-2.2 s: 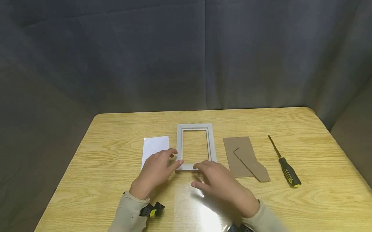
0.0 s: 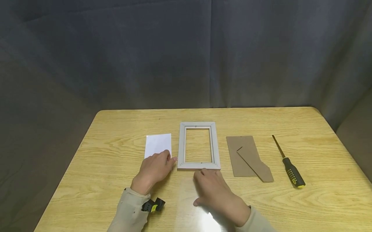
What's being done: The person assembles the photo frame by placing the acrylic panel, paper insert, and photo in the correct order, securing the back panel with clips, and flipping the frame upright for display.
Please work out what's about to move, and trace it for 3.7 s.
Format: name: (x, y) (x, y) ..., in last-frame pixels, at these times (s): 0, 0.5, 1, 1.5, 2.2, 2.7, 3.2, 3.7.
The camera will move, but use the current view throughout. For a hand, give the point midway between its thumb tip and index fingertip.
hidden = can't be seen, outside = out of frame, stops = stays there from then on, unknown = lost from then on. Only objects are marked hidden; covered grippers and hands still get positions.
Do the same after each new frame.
clear acrylic panel: (196, 202) (198, 194) (200, 187) (203, 179) (206, 167) (206, 155) (204, 148) (202, 142)
left hand: (175, 158) (175, 158) (176, 156) (178, 154) (180, 152) (181, 152) stops
right hand: (195, 190) (195, 171) (199, 163) (205, 157) (208, 147) (212, 135) (211, 128) (208, 121)

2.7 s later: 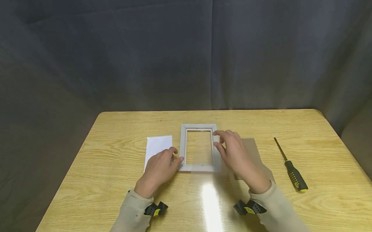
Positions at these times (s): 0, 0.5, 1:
clear acrylic panel: (207, 157) (205, 150) (203, 144)
right hand: (213, 137) (212, 130) (209, 123)

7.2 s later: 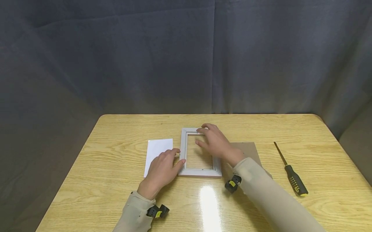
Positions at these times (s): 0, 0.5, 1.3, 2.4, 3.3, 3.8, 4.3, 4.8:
left hand: (184, 153) (183, 152) (183, 152) (185, 153) (176, 148) (165, 147) (160, 151) (156, 155)
right hand: (197, 135) (197, 136) (203, 148) (205, 154) stops

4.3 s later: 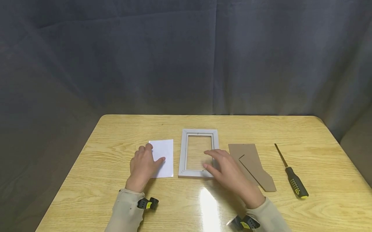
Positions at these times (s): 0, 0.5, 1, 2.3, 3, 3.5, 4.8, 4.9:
white paper sheet: (160, 158) (160, 158) (161, 159) (163, 159) (162, 155) (162, 153) (171, 142) (173, 142)
left hand: (161, 151) (157, 156) (156, 157) (157, 155) (156, 149) (155, 148) (162, 139) (165, 139)

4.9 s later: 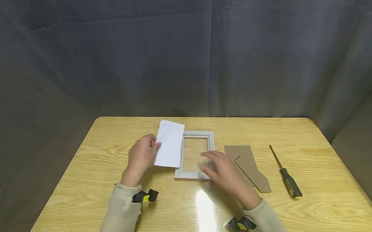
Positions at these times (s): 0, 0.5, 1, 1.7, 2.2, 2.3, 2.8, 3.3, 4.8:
white paper sheet: (169, 144) (177, 145) (182, 147) (187, 149) (190, 150) (190, 150) (193, 152) (194, 152) (197, 153)
left hand: (161, 141) (169, 142) (175, 144) (179, 145) (182, 147) (182, 147) (185, 149) (186, 150) (188, 153)

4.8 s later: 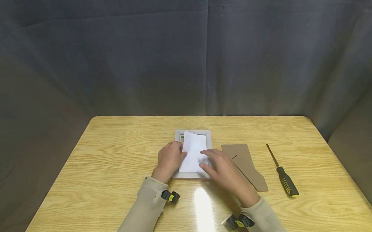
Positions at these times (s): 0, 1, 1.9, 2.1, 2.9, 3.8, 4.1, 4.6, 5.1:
left hand: (185, 152) (185, 148) (187, 144) (186, 142) (186, 143) (188, 147) (191, 148) (193, 149) (198, 152)

